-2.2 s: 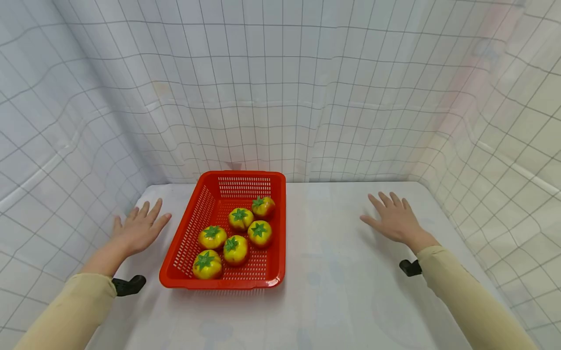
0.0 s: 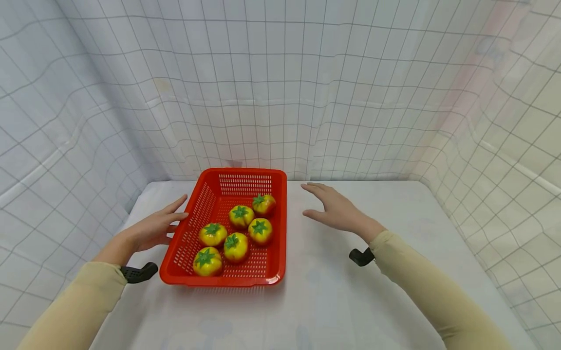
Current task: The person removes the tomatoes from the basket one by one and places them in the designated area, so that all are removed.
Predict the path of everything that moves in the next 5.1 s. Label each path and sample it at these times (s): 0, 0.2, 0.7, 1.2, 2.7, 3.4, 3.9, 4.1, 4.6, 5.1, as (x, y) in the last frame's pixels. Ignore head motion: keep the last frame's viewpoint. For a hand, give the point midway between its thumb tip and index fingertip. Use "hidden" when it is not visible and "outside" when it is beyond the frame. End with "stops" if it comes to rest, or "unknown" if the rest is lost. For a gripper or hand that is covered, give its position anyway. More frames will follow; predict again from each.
right hand: (294, 199) (285, 198) (265, 201) (254, 206) (247, 226) (248, 233) (247, 238) (246, 240) (248, 242) (245, 226)

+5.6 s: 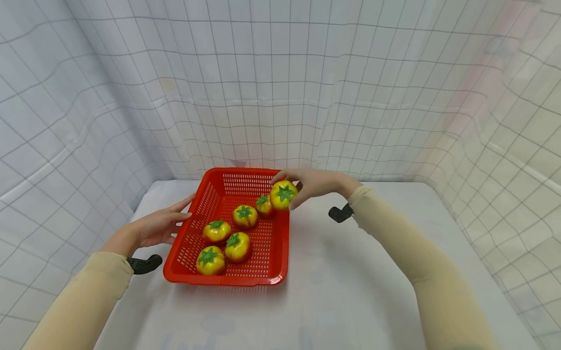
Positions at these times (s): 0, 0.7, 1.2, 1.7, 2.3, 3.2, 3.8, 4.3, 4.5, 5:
yellow-red tomato: (283, 195) (328, 185) (340, 201) (348, 216) stops
right hand: (272, 196) (316, 185) (329, 201) (337, 215) (335, 218) (335, 217) (340, 215) (350, 202) (349, 197) (330, 194)

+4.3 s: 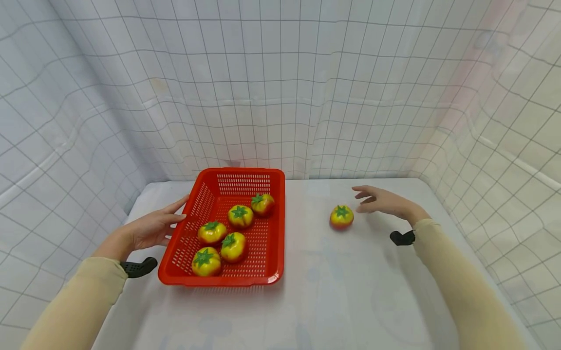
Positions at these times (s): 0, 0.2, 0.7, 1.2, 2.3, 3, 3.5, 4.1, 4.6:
right hand: (345, 199) (344, 194) (325, 192) (300, 196) (248, 212) (228, 223) (224, 233) (226, 239) (225, 241)

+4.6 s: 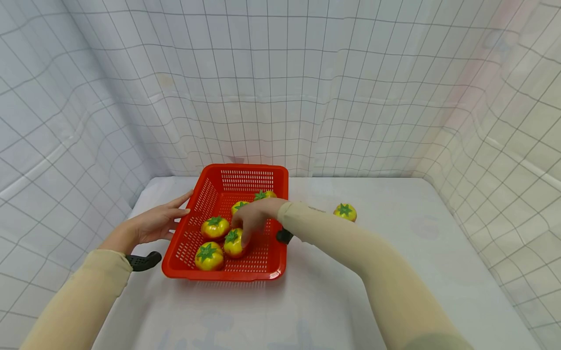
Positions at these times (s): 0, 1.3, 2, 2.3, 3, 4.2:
yellow-red tomato: (235, 243) (238, 257) (238, 255) (240, 241) (257, 210) (304, 186)
right hand: (228, 237) (229, 254) (229, 253) (230, 241) (247, 210) (294, 186)

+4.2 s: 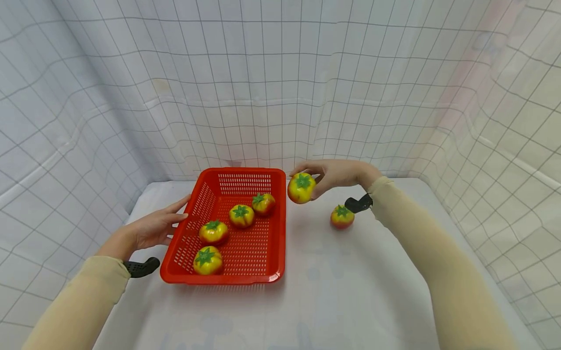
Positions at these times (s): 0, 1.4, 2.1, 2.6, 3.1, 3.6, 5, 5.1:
yellow-red tomato: (302, 188) (348, 190) (368, 198) (375, 208) (375, 217) (374, 219) stops
right hand: (292, 188) (337, 187) (359, 197) (366, 207) (366, 215) stops

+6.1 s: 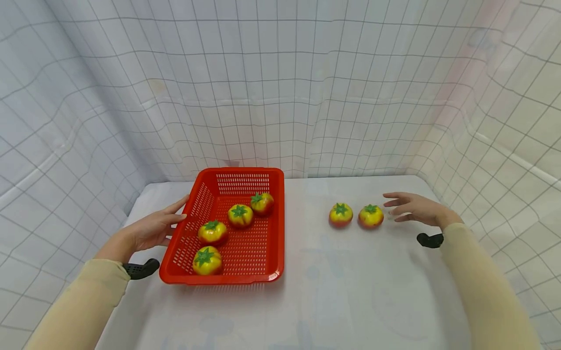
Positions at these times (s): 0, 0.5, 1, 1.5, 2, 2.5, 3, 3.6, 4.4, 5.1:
right hand: (378, 205) (381, 188) (354, 190) (320, 197) (282, 202) (240, 213) (207, 230) (198, 249) (196, 261) (211, 262)

